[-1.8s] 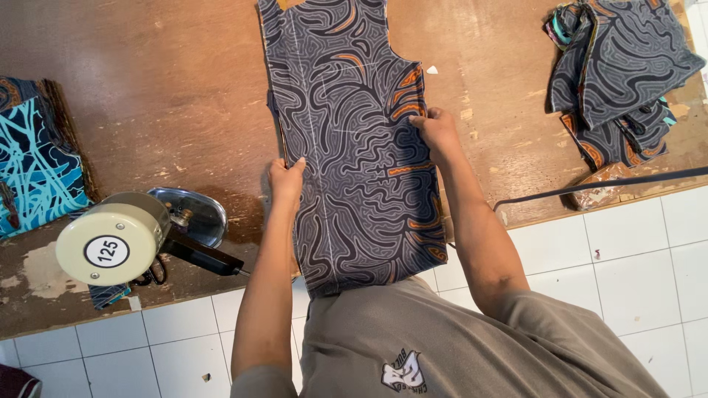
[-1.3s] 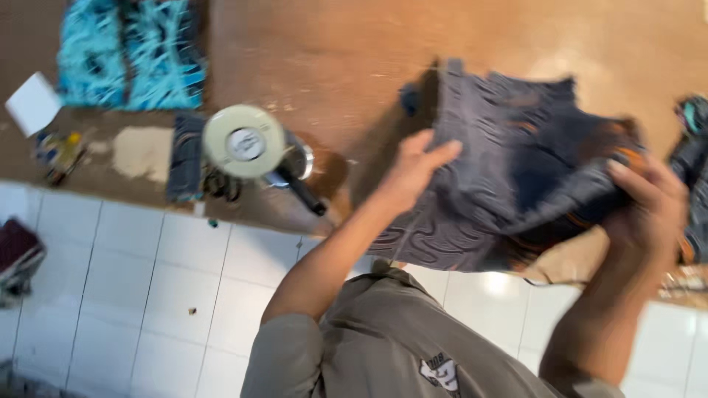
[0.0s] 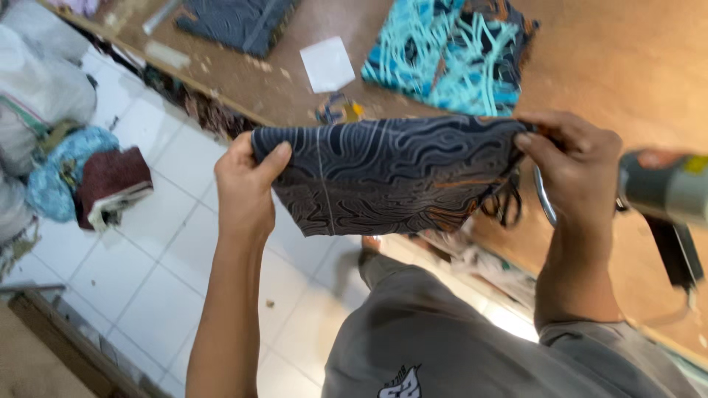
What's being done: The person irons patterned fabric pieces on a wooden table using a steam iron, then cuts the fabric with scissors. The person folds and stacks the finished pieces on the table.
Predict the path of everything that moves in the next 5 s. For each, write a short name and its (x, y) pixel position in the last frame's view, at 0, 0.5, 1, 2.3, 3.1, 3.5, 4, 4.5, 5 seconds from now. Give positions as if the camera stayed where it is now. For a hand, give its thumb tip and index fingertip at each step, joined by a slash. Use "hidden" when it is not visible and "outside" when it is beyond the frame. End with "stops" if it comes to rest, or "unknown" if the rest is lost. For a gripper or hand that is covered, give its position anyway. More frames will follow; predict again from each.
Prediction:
grey swirl-patterned fabric stack with chalked pocket outline: (387, 171) outside (352, 68) (341, 75) (341, 84) (343, 75) (345, 80) (335, 76) (326, 74)
grey swirl-patterned fabric stack with orange crescents: (234, 20) (234, 20) (234, 20) (234, 20) (229, 20) (227, 28) (225, 35) (229, 31) (226, 45)
left hand: (288, 149)/(285, 144) outside (294, 103)/(287, 112) (274, 102)/(271, 94) (284, 72)/(282, 53) (283, 109)/(275, 95) (289, 108)/(280, 109) (272, 95)/(264, 93) (275, 84)/(270, 80)
right hand: (523, 142)/(525, 129) (449, 13)/outside (394, 123)/(397, 124) (369, 124)/(396, 106) (376, 116)/(395, 105) (379, 113)/(398, 99) (384, 107)/(398, 105) (374, 108)/(387, 97) (349, 87)/(355, 71)

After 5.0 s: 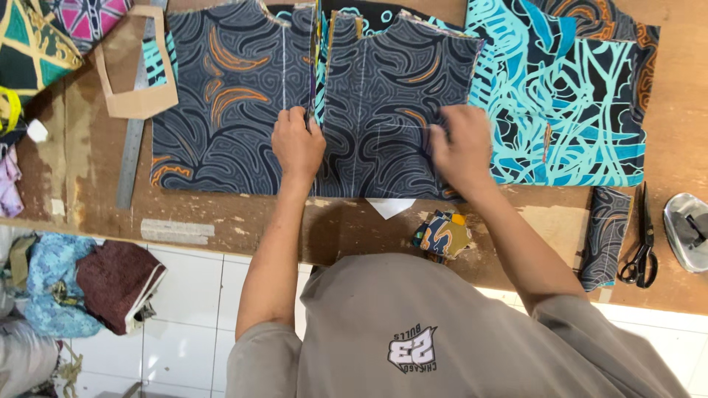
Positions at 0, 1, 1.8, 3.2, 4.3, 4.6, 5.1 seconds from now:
grey swirl-patterned fabric stack with chalked pocket outline: (396, 111) (419, 131) (436, 126) (436, 160) (443, 157) (438, 156) (433, 150)
grey swirl-patterned fabric stack with orange crescents: (234, 102) (247, 127) (278, 116) (264, 157) (278, 146) (283, 143) (275, 141)
left hand: (313, 119)/(304, 112) (277, 136)/(269, 145) (270, 152)/(266, 154) (334, 130)/(324, 124) (283, 142)/(284, 148) (266, 150)/(270, 153) (252, 160)/(253, 161)
right hand: (434, 130)/(445, 109) (440, 143)/(444, 141) (468, 168)/(468, 170) (374, 152)/(384, 147) (413, 139)/(410, 142) (441, 162)/(434, 165) (452, 173)/(448, 167)

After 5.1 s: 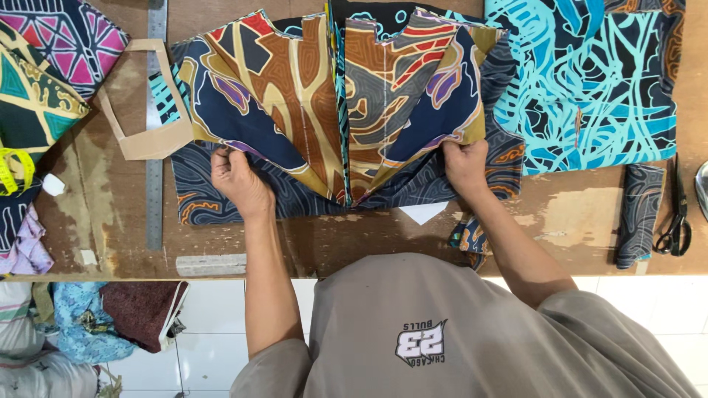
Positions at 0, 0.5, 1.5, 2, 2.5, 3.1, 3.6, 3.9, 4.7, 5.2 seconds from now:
grey swirl-patterned fabric stack with chalked pocket outline: (426, 113) (426, 110) (430, 106) (436, 125) (416, 130) (434, 127) (462, 142) (461, 122) (439, 46) outside
grey swirl-patterned fabric stack with orange crescents: (257, 122) (258, 116) (263, 110) (263, 127) (246, 141) (265, 129) stops
left hand: (237, 146)/(238, 146) (231, 145)/(229, 144) (234, 147)/(236, 148) (277, 123)/(278, 123) (318, 120)/(303, 89) (384, 203)/(388, 186) (386, 205)/(380, 185) (397, 208)/(397, 193) (211, 130)/(182, 108) (187, 148)/(166, 130)
right hand: (448, 135)/(443, 129) (447, 134)/(443, 123) (443, 127)/(442, 112) (414, 122)/(413, 116) (377, 70)/(376, 30) (470, 149)/(447, 136) (441, 68)/(437, 37) (461, 216)/(451, 186) (554, 6)/outside (394, 12)/outside

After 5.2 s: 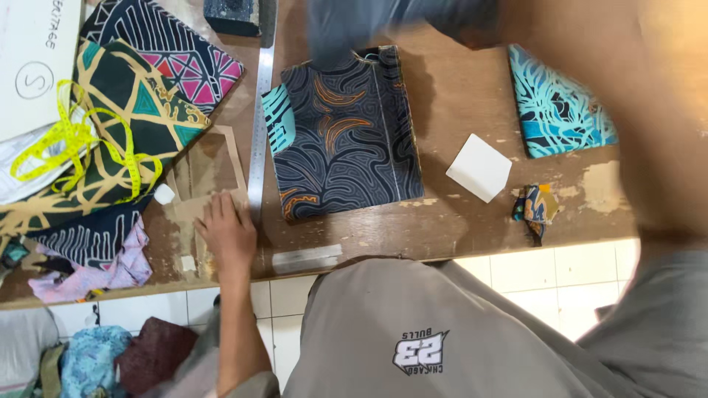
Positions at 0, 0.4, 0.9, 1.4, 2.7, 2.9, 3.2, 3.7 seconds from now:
grey swirl-patterned fabric stack with chalked pocket outline: (398, 20) (333, 124) (339, 127) (347, 150) (404, 158) hidden hidden hidden
small bunch of multicolored fabric pieces: (535, 207) (535, 207) (535, 207) (535, 207) (497, 215) (496, 211) hidden hidden
left hand: (246, 202)/(226, 189) (318, 221)/(311, 193) (331, 210)/(323, 185) (295, 204)/(303, 184) (441, 229)/(456, 213) (494, 269)/(510, 259) (591, 324)/(603, 325) outside
right hand: (473, 49)/(463, 30) (362, 209)/(353, 182) (373, 199)/(367, 175) (381, 208)/(374, 184) (461, 239)/(473, 218) (510, 289)/(515, 278) (622, 349)/(616, 343) outside/(701, 395)

